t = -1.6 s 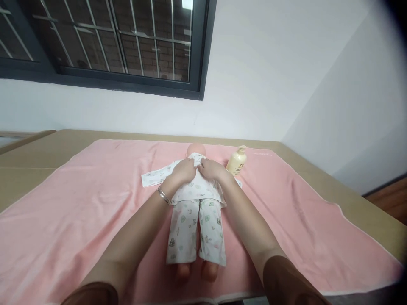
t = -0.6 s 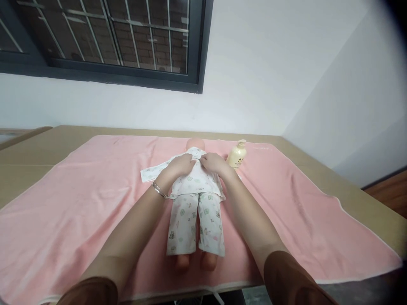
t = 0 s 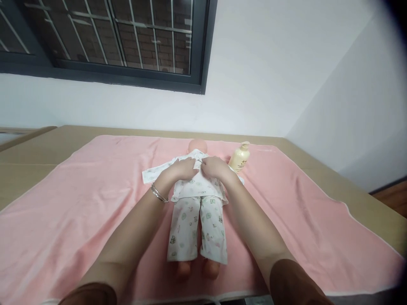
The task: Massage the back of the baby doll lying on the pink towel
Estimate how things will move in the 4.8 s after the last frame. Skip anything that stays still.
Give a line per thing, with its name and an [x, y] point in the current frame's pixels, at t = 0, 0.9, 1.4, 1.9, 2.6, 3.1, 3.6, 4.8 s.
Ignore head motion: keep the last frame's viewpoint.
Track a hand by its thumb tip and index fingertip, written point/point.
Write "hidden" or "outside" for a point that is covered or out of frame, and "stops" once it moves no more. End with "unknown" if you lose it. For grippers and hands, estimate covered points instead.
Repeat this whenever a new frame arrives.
left hand: [198, 169]/[197, 165] [196, 158]/[193, 161] [197, 158]/[192, 156] [196, 158]/[193, 156] [198, 161]/[198, 161] [193, 160]/[192, 157] [194, 157]/[192, 153] [201, 169]/[198, 167]
right hand: [204, 164]/[203, 169] [201, 159]/[200, 164] [199, 158]/[201, 159] [200, 158]/[203, 159] [197, 156]/[198, 162] [203, 159]/[202, 162] [202, 157]/[202, 157] [202, 162]/[202, 168]

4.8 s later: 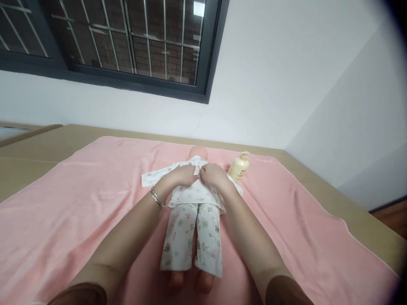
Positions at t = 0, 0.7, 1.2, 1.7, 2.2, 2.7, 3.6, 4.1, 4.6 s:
left hand: [201, 176]/[198, 174] [196, 165]/[194, 165] [197, 169]/[197, 169] [196, 164]/[193, 159] [196, 163]/[195, 166] [197, 172]/[197, 172] [198, 167]/[195, 168] [196, 167]/[195, 162] [196, 166]/[193, 160]
right hand: [202, 169]/[202, 175] [201, 164]/[201, 168] [201, 167]/[199, 167] [202, 164]/[202, 164] [205, 166]/[202, 172] [200, 168]/[198, 172] [201, 166]/[200, 171] [200, 164]/[200, 164] [200, 164]/[198, 164]

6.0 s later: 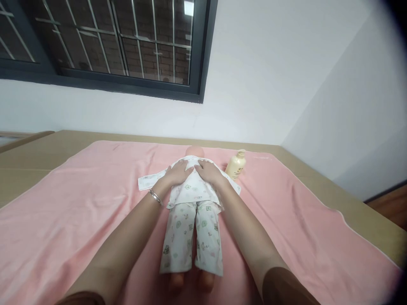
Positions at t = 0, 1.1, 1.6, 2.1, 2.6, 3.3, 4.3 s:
left hand: [193, 166]/[190, 160] [193, 167]/[194, 165] [193, 165]/[194, 163] [192, 165]/[192, 161] [192, 165]/[192, 161] [192, 164]/[191, 159] [195, 171]/[194, 167]

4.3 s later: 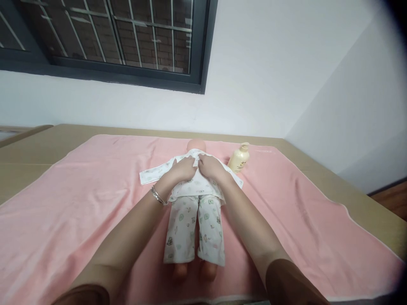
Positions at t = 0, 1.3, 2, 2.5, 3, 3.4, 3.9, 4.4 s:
left hand: [196, 165]/[196, 161] [192, 157]/[193, 154] [192, 159]/[191, 154] [194, 161]/[195, 165] [197, 165]/[194, 162] [197, 161]/[191, 155] [199, 174]/[196, 166] unknown

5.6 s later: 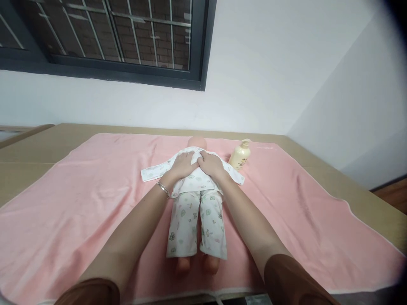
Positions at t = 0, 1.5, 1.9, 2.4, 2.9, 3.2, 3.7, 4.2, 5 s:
left hand: [199, 161]/[195, 152] [200, 164]/[196, 156] [201, 168]/[195, 156] [198, 161]/[192, 151] [200, 163]/[199, 161] [196, 155]/[195, 152] [196, 155]/[195, 154] [198, 157]/[198, 160] [197, 159]/[197, 154]
right hand: [200, 157]/[200, 155] [201, 159]/[200, 161] [200, 160]/[199, 158] [199, 156]/[200, 152] [199, 161]/[199, 161] [197, 157]/[198, 153] [196, 158]/[198, 155] [195, 161]/[194, 157] [191, 158]/[194, 152]

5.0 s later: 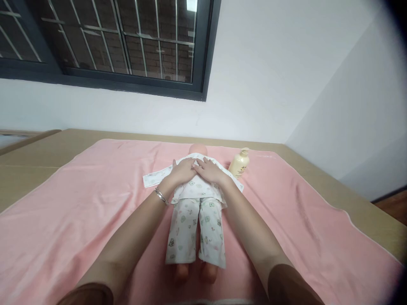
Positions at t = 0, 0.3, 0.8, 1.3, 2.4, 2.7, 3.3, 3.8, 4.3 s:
left hand: [198, 166]/[198, 161] [201, 166]/[200, 164] [193, 169]/[196, 167] [192, 162]/[193, 158] [197, 165]/[194, 159] [197, 165]/[194, 160] [197, 166]/[195, 159] [193, 160]/[195, 157] [191, 155]/[196, 158]
right hand: [192, 165]/[195, 159] [193, 168]/[195, 162] [200, 168]/[200, 167] [203, 161]/[202, 160] [202, 164]/[201, 164] [202, 164]/[201, 164] [201, 163]/[199, 158] [199, 161]/[200, 152] [193, 164]/[192, 157]

